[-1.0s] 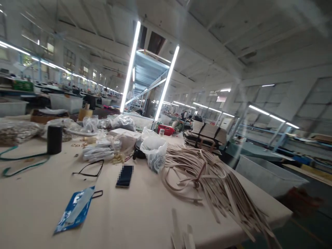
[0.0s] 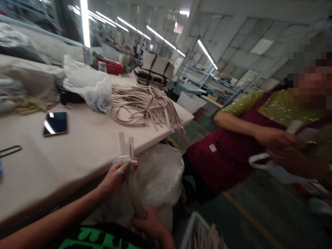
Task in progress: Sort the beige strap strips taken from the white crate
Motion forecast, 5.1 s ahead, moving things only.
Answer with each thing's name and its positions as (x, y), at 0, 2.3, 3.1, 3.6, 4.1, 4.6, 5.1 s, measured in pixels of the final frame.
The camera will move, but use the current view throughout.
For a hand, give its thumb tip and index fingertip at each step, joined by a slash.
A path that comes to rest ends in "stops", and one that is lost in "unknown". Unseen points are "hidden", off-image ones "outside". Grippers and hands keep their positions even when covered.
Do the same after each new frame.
bundle of beige strap strips: (133, 187) (164, 192) (163, 182) (161, 190) (160, 198) (151, 194) (152, 201)
clear plastic sleeve: (122, 160) (136, 165) (133, 174) (139, 174) (141, 169) (143, 170) (146, 170)
left hand: (131, 162)/(135, 163) (137, 170)/(141, 168) (143, 178)/(142, 178) (146, 179)/(145, 178) (143, 172)/(147, 174) unknown

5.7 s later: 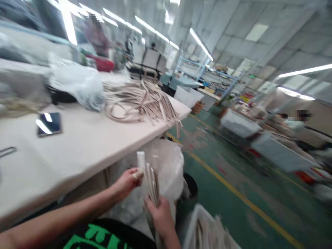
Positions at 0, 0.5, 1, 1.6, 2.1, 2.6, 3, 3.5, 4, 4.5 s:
bundle of beige strap strips: (151, 188) (151, 190) (151, 193) (159, 192) (153, 191) (172, 182) (154, 184) (138, 193) (200, 222) (180, 185)
clear plastic sleeve: (141, 163) (140, 160) (139, 157) (149, 172) (145, 163) (144, 166) (145, 168) (155, 179) (149, 206) (158, 190)
single beige strap strip: hidden hidden hidden hidden hidden (146, 201) (150, 218) (141, 213) (151, 212) (157, 195)

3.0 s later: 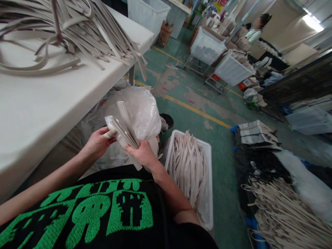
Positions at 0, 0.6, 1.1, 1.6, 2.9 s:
bundle of beige strap strips: (127, 133) (113, 146) (171, 141) (153, 124) hidden
clear plastic sleeve: (110, 123) (126, 128) (130, 149) (132, 136) (119, 132)
single beige strap strip: (132, 156) (123, 157) (133, 152) (132, 139) (121, 135)
right hand: (123, 147)/(126, 148) (123, 147)/(118, 145) (159, 157)/(156, 158) (141, 134)/(141, 134) unknown

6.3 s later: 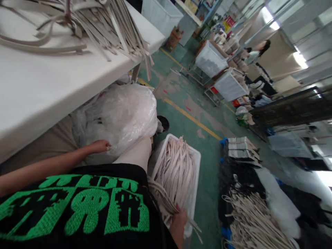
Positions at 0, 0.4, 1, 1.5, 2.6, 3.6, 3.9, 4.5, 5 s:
bundle of beige strap strips: hidden (194, 177) (137, 126) (133, 122) (126, 109) (138, 105) (134, 126) (136, 130) (135, 130)
clear plastic sleeve: hidden hidden (118, 131) (119, 133) (117, 127) (118, 140) (113, 134) (104, 121) (103, 122)
left hand: (114, 148)/(110, 148) (111, 140)/(109, 141) (108, 118)/(111, 128) (115, 134)/(115, 139) (121, 135)/(118, 131) (115, 151)/(109, 154) unknown

